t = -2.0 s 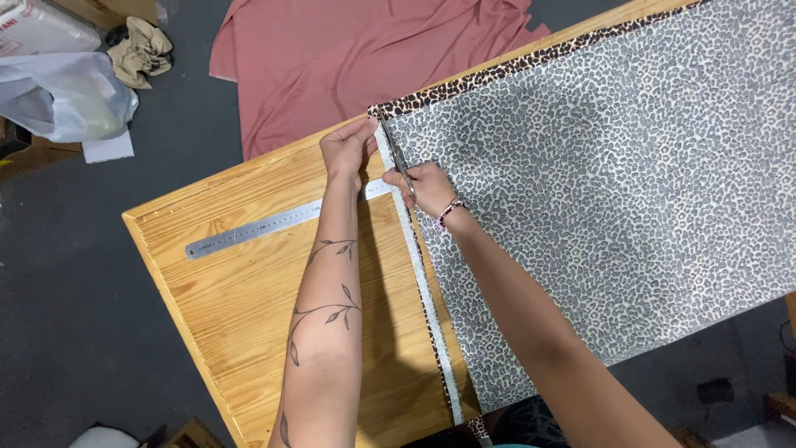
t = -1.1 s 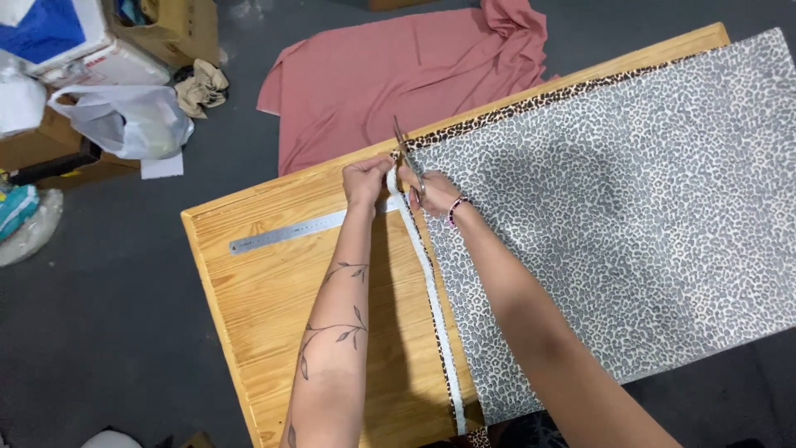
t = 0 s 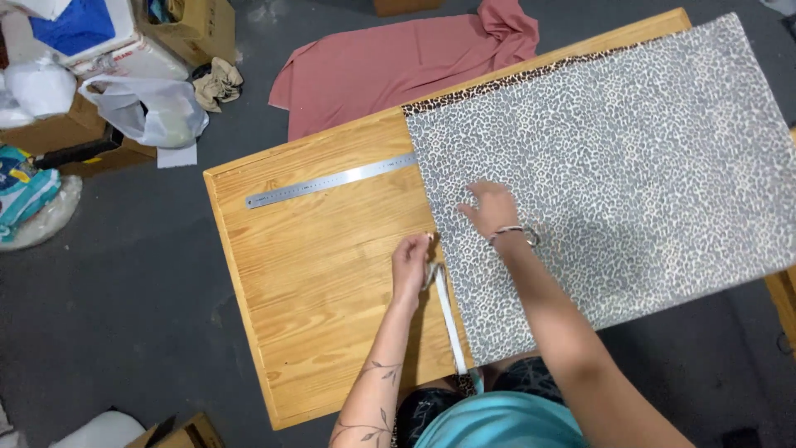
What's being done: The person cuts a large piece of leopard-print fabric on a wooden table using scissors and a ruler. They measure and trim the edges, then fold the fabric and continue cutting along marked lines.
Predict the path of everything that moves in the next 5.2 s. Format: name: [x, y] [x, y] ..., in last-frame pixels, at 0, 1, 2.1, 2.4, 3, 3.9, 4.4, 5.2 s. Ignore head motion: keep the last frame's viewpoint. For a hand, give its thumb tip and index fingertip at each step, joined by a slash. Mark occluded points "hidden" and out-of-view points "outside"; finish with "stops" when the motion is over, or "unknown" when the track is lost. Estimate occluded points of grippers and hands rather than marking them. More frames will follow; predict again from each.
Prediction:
large leopard-print fabric: [603, 187] [603, 187] [603, 187] [603, 187] [603, 187] [603, 187] [603, 187] [580, 185]
metal scissors: [522, 236] [522, 236] [522, 236] [522, 236] [522, 236] [522, 236] [504, 218] [641, 207]
narrow leopard-print fabric strip: [445, 305] [562, 165] [618, 133] [609, 131] [637, 141] hidden hidden hidden
left hand: [427, 235]/[430, 240] [491, 78]/[472, 77] [654, 70]/[610, 55] [666, 126]/[592, 135] [677, 168]/[639, 143] [548, 251]/[547, 238] [476, 293]/[461, 277] [476, 287]/[466, 285]
right hand: [459, 204]/[467, 187] [548, 167]/[550, 170] [612, 134]/[605, 127] [631, 100]/[629, 96] [650, 126]/[640, 130] [585, 174]/[581, 169] [501, 237]/[499, 219] [609, 233]/[634, 214]

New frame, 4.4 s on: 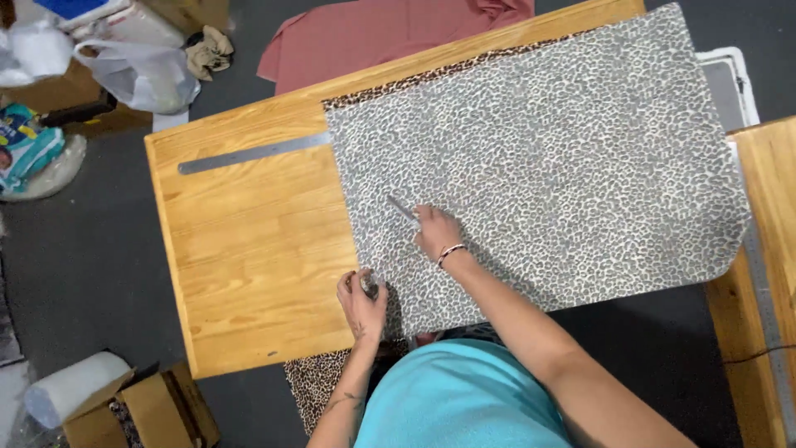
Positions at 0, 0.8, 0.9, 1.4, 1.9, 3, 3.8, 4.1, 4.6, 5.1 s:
large leopard-print fabric: [529, 187] [509, 185] [504, 176] [424, 189] [475, 181] [515, 86] [486, 177] [487, 179] [486, 174] [475, 181]
metal scissors: [410, 215] [542, 213] [536, 201] [481, 189] [718, 202] outside [729, 253] [736, 249] [719, 203] [696, 71]
left hand: [381, 288]/[367, 272] [375, 283]/[374, 279] [359, 272]/[356, 265] [259, 215]/[255, 222] [328, 250]/[319, 257] outside [333, 318]/[339, 319] [325, 315]/[323, 312] [345, 276]/[341, 300] [309, 221]/[311, 232]
right hand: [418, 233]/[419, 214] [520, 234]/[551, 215] [517, 225]/[543, 207] [497, 170]/[497, 170] [666, 203]/[678, 209] outside [694, 238]/[691, 241] [708, 238]/[707, 251] [698, 211]/[699, 219] [651, 82]/[657, 103]

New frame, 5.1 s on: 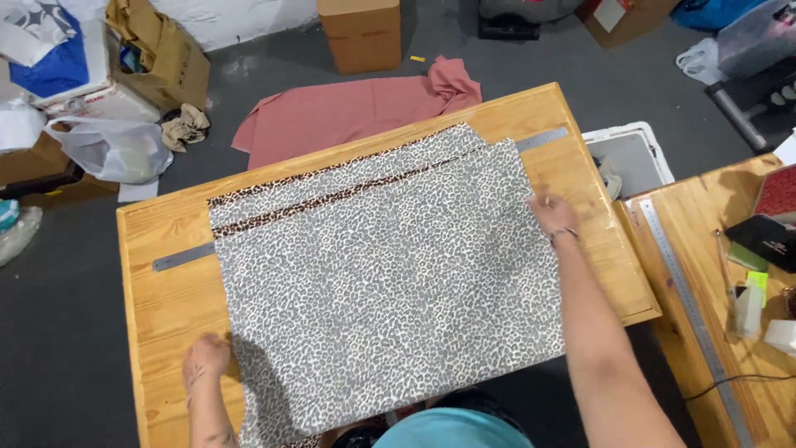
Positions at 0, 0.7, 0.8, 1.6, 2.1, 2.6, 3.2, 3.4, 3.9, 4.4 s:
large leopard-print fabric: [388, 286] [384, 281] [384, 281] [419, 284] [428, 290] [430, 288] [428, 282] stops
metal scissors: [547, 197] [542, 177] [530, 176] [534, 161] [540, 152] [541, 154] [563, 170] [568, 182] stops
left hand: [219, 342]/[224, 350] [257, 307]/[227, 306] [262, 306]/[225, 302] [341, 221]/[330, 204] [325, 213]/[328, 202] [336, 209]/[334, 200] [263, 274]/[238, 279] [243, 303]/[232, 301] [233, 299]/[229, 299] [240, 295]/[232, 299]
right hand: [526, 196]/[536, 211] [517, 179]/[531, 169] [508, 172]/[525, 177] [509, 171]/[521, 162] [515, 159]/[535, 163] [518, 162]/[538, 170] [531, 179]/[542, 181] [537, 190]/[546, 191] stops

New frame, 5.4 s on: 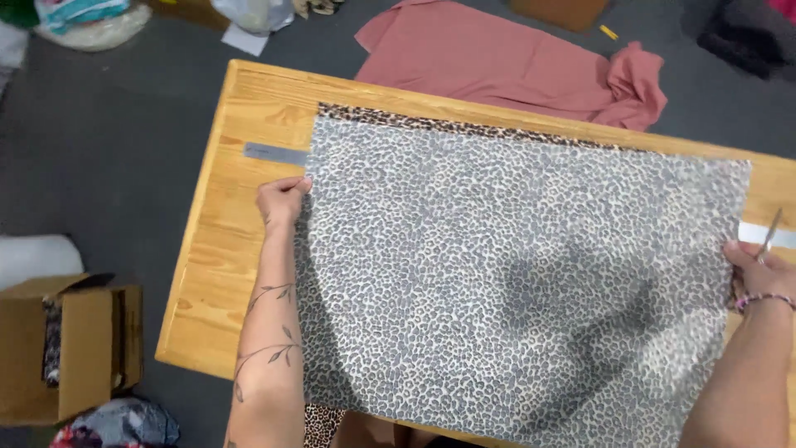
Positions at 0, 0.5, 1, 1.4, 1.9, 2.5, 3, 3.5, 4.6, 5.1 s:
large leopard-print fabric: [510, 280] [473, 272] [510, 271] [495, 279] stops
metal scissors: [764, 249] [759, 261] [759, 272] [777, 305] [779, 316] stops
left hand: [311, 180]/[304, 179] [308, 183]/[300, 179] [374, 185]/[365, 165] [522, 241]/[507, 203] [493, 246]/[490, 208] [587, 436]/[577, 369] [641, 400]/[625, 352] [711, 394]/[705, 333] outside/[697, 393] [659, 418]/[639, 398]
right hand: [727, 243]/[736, 248] [727, 255]/[738, 254] [773, 279]/[794, 273] [784, 288]/outside [665, 238]/[711, 215] [662, 356]/[682, 343] [773, 291]/[784, 283] outside unknown

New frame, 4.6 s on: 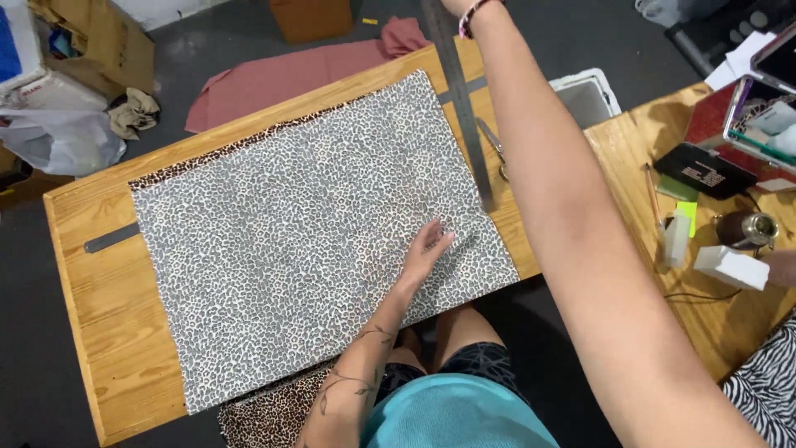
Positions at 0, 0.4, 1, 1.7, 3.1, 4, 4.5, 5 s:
steel ruler: hidden [451, 114] [479, 225] [462, 208] [457, 207] [444, 200] [444, 191] [466, 209]
left hand: [455, 235]/[440, 219] [408, 245]/[406, 243] [438, 173]/[412, 152] [460, 192]/[443, 155] [460, 212]/[438, 153] [358, 292]/[325, 265] [313, 323]/[273, 305] [329, 321]/[291, 304]

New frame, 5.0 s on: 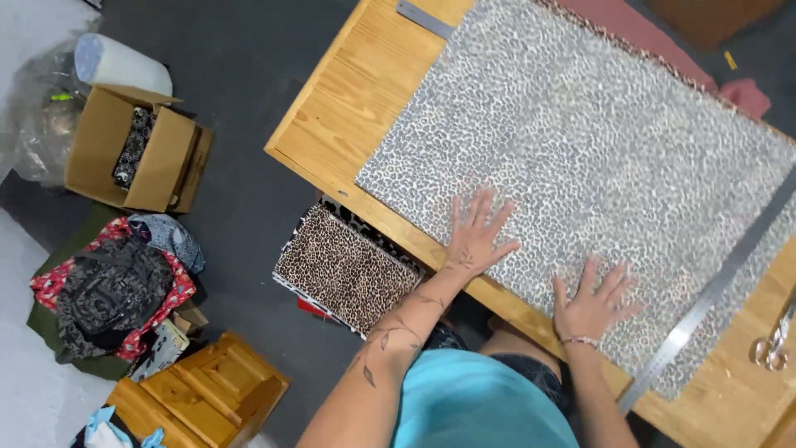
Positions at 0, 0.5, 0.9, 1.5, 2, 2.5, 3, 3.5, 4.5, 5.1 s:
large leopard-print fabric: [575, 187] [568, 191] [568, 191] [577, 191] [568, 169] stops
left hand: [520, 244]/[510, 199] [432, 212]/[398, 181] [386, 200]/[363, 179] [382, 187]/[366, 192] [382, 191]/[358, 186] [494, 230]/[495, 201] [451, 210]/[427, 175] [475, 215]/[435, 178] [739, 207]/[761, 179] [734, 206]/[759, 177]
right hand: [559, 275]/[598, 253] [557, 276]/[592, 257] [558, 277]/[592, 258] [562, 279]/[598, 260] [563, 278]/[597, 261] [495, 257]/[515, 231] [596, 334]/[648, 330] [617, 351]/[677, 354] [775, 167]/outside [783, 159]/outside

